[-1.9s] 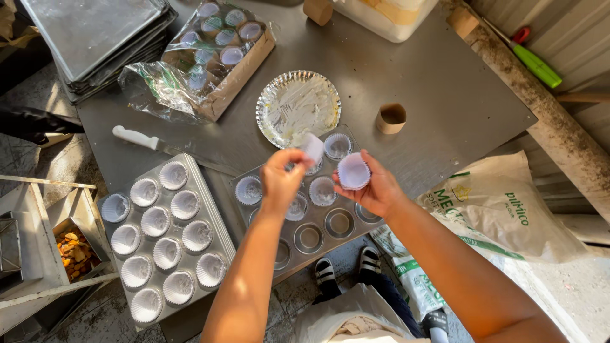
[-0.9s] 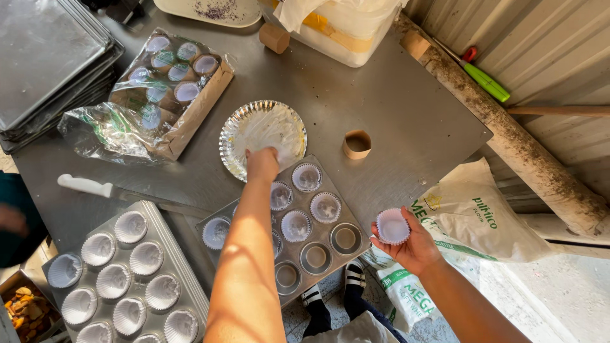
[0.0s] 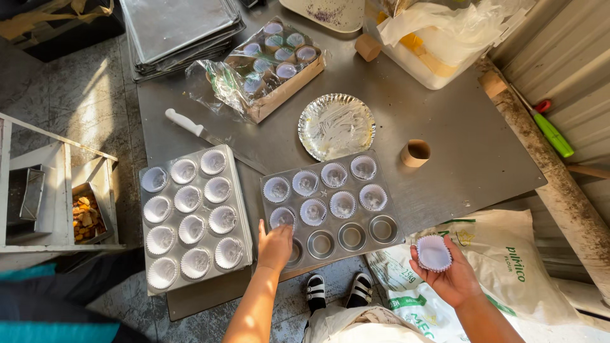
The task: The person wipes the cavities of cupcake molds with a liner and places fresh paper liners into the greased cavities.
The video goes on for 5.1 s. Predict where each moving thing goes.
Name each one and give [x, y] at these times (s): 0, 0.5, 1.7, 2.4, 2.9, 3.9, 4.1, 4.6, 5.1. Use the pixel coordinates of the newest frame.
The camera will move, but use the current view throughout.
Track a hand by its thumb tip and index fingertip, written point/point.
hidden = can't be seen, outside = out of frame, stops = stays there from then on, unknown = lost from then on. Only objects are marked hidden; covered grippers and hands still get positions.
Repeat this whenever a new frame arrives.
stack of white paper liners: [434, 253] [409, 249] [405, 233] [420, 245] [428, 246] [394, 237] [392, 235] [412, 247] [415, 253]
white paper liner: hidden hidden [337, 146] [349, 142] [292, 213] [284, 251] stops
white paper liner: hidden hidden hidden hidden hidden hidden hidden [334, 117] [344, 125]
left hand: [291, 232]/[290, 228] [355, 244]/[354, 232] [332, 163]/[337, 159] [345, 147]/[347, 147] [286, 221]/[288, 217] [384, 250]/[392, 246] [383, 246]/[384, 244] [340, 126]/[339, 126] [347, 138]/[352, 136]
right hand: [448, 237]/[425, 243] [424, 234]/[398, 242] [422, 220]/[398, 224] [438, 232]/[414, 234] [443, 230]/[419, 234] [407, 223]/[390, 228] [407, 220]/[389, 225] [430, 233]/[403, 236] [434, 240]/[409, 242]

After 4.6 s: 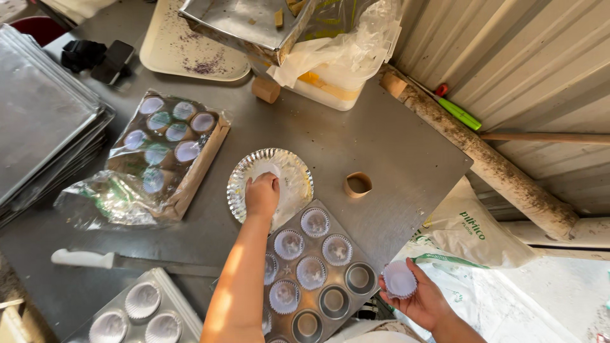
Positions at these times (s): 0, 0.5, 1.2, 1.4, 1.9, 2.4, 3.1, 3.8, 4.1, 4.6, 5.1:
stack of white paper liners: [399, 279] [404, 283] [416, 281] [418, 283] [407, 287] [407, 290] [395, 283] [384, 284] [386, 276] [401, 280] [406, 283]
white paper liner: [268, 172] [280, 169] [262, 210] [269, 243] [303, 312] [302, 310] [305, 311] [306, 324] stops
white paper liner: hidden hidden hidden hidden hidden hidden hidden hidden hidden [271, 196] [289, 187]
left hand: [278, 180]/[277, 179] [289, 181]/[292, 175] [260, 212]/[263, 209] [260, 252]/[266, 247] [307, 326]/[307, 313] [317, 329]/[313, 316] [328, 331]/[310, 317] [383, 313]/[389, 307] [381, 299]/[375, 294] [276, 206]/[275, 205] [299, 199]/[300, 190]
right hand: [410, 259]/[387, 270] [416, 264]/[394, 272] [425, 264]/[402, 274] [426, 263]/[403, 274] [411, 266]/[393, 280] [411, 267]/[394, 282] [399, 262]/[381, 277] [390, 261]/[376, 276] [394, 255]/[377, 266] [410, 260]/[390, 270] [417, 264]/[396, 274]

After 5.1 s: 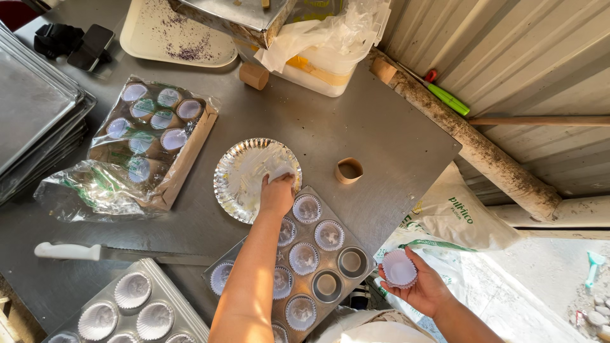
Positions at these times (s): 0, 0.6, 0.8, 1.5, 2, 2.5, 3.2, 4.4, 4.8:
stack of white paper liners: [399, 268] [411, 263] [417, 264] [414, 268] [416, 270] [388, 270] [379, 263] [404, 267] [426, 271]
white paper liner: [281, 175] [271, 180] [256, 197] [326, 280] [327, 284] [333, 290] stops
white paper liner: hidden hidden hidden hidden hidden hidden [231, 207] [293, 215] [359, 261]
left hand: [291, 188]/[293, 178] [274, 194]/[275, 195] [257, 193]/[259, 190] [330, 291]/[330, 276] [337, 296]/[338, 277] [389, 297]/[394, 293] [243, 215]/[243, 215] [279, 214]/[282, 210] [354, 267]/[352, 253]
right hand: [409, 249]/[389, 259] [421, 243]/[399, 253] [427, 245]/[405, 254] [421, 247]/[401, 259] [424, 248]/[401, 263] [393, 248]/[378, 262] [387, 241]/[368, 254] [415, 245]/[394, 256] [437, 249]/[413, 258]

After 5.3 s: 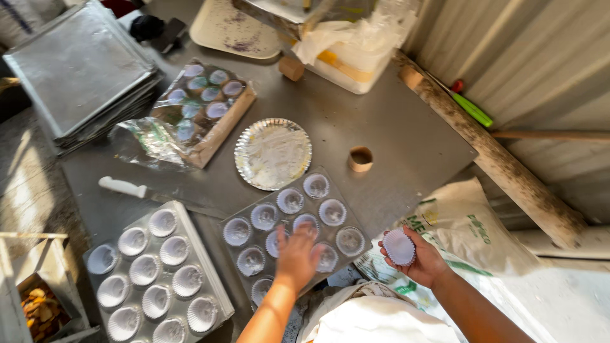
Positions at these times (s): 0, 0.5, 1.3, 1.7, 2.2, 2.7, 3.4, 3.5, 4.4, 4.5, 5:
stack of white paper liners: [398, 247] [368, 209] [361, 187] [246, 181] [159, 217] [145, 219] [343, 277] [361, 274] [339, 237] [342, 236] [344, 240]
twelve-cup metal muffin tin: [292, 236] [303, 235] [291, 219] [225, 252] [208, 270] [196, 267] [150, 273] stops
white paper liner: hidden hidden hidden hidden hidden hidden hidden hidden [289, 203] [266, 179] [256, 175]
left hand: [319, 249]/[312, 234] [253, 288]/[248, 281] [241, 278]/[240, 276] [225, 340]/[220, 334] [252, 331]/[252, 325] [241, 325]/[245, 323] [343, 303]/[346, 288] [361, 304]/[365, 291] [284, 216]/[281, 210] [261, 196]/[258, 195] [266, 193]/[265, 184]
right hand: [406, 227]/[388, 236] [365, 194]/[360, 202] [354, 170]/[348, 182] [231, 167]/[230, 179] [133, 216]/[148, 217] [126, 209]/[135, 215] [349, 253]/[328, 270] [368, 251]/[346, 265] [348, 219]/[327, 227] [352, 219]/[330, 227] [353, 223]/[333, 231]

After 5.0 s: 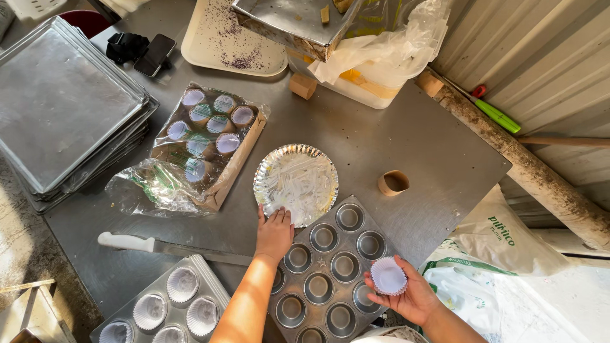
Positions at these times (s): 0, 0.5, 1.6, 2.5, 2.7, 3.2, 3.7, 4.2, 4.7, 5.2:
stack of white paper liners: [389, 276] [398, 278] [431, 300] [392, 284] [385, 278] [392, 277] [402, 282] [415, 285] [434, 287] [438, 285]
white paper liner: [279, 207] [275, 193] [272, 281] stops
white paper liner: hidden hidden hidden hidden hidden [319, 191] [320, 193] [311, 190] [309, 189] [297, 229]
left hand: [291, 225]/[287, 214] [281, 206]/[281, 203] [299, 287]/[275, 272] [394, 314]/[401, 307] [387, 305]/[383, 302] [324, 203]/[324, 202] [321, 211]/[329, 201] [316, 203]/[319, 194] [315, 203]/[313, 199] [292, 226]/[294, 222]
right hand: [397, 257]/[374, 265] [408, 259]/[382, 266] [439, 279]/[413, 289] [400, 260]/[377, 274] [391, 252]/[369, 266] [401, 255]/[377, 263] [412, 261]/[387, 267] [427, 265]/[401, 270] [448, 267]/[418, 270] [451, 264]/[422, 270]

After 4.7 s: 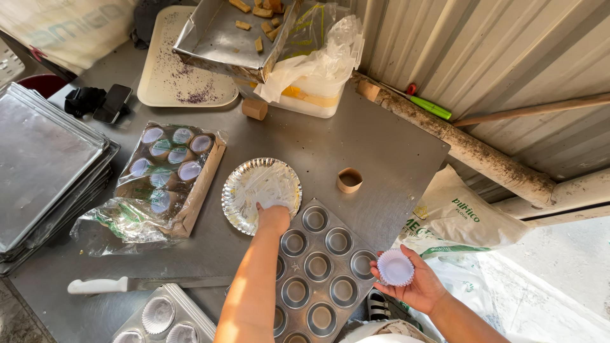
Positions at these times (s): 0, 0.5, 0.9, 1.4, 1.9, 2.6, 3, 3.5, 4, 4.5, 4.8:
stack of white paper liners: [396, 268] [398, 266] [385, 267] [380, 268] [372, 271] [382, 277] [386, 277] [393, 273] [398, 272] [393, 277] [390, 277]
white paper liner: [274, 203] [266, 242] [270, 266] stops
white paper liner: hidden hidden hidden hidden hidden [276, 201] [281, 206] [268, 202] [284, 229] [293, 241] [292, 243]
left hand: [283, 215]/[283, 213] [262, 240]/[264, 236] [283, 277]/[279, 264] [311, 274]/[306, 259] [370, 292]/[376, 287] [283, 209]/[283, 207] [285, 220]/[291, 209] [272, 215]/[278, 209] [279, 233]/[282, 229] [309, 256]/[300, 246] [314, 254]/[302, 243]
right hand: [403, 246]/[380, 256] [405, 243]/[383, 255] [390, 244]/[368, 257] [386, 244]/[364, 258] [377, 249]/[363, 261] [388, 254]/[367, 265] [393, 255]/[372, 266] [399, 252]/[378, 261] [404, 250]/[383, 260] [398, 255]/[377, 265] [396, 253]/[374, 265]

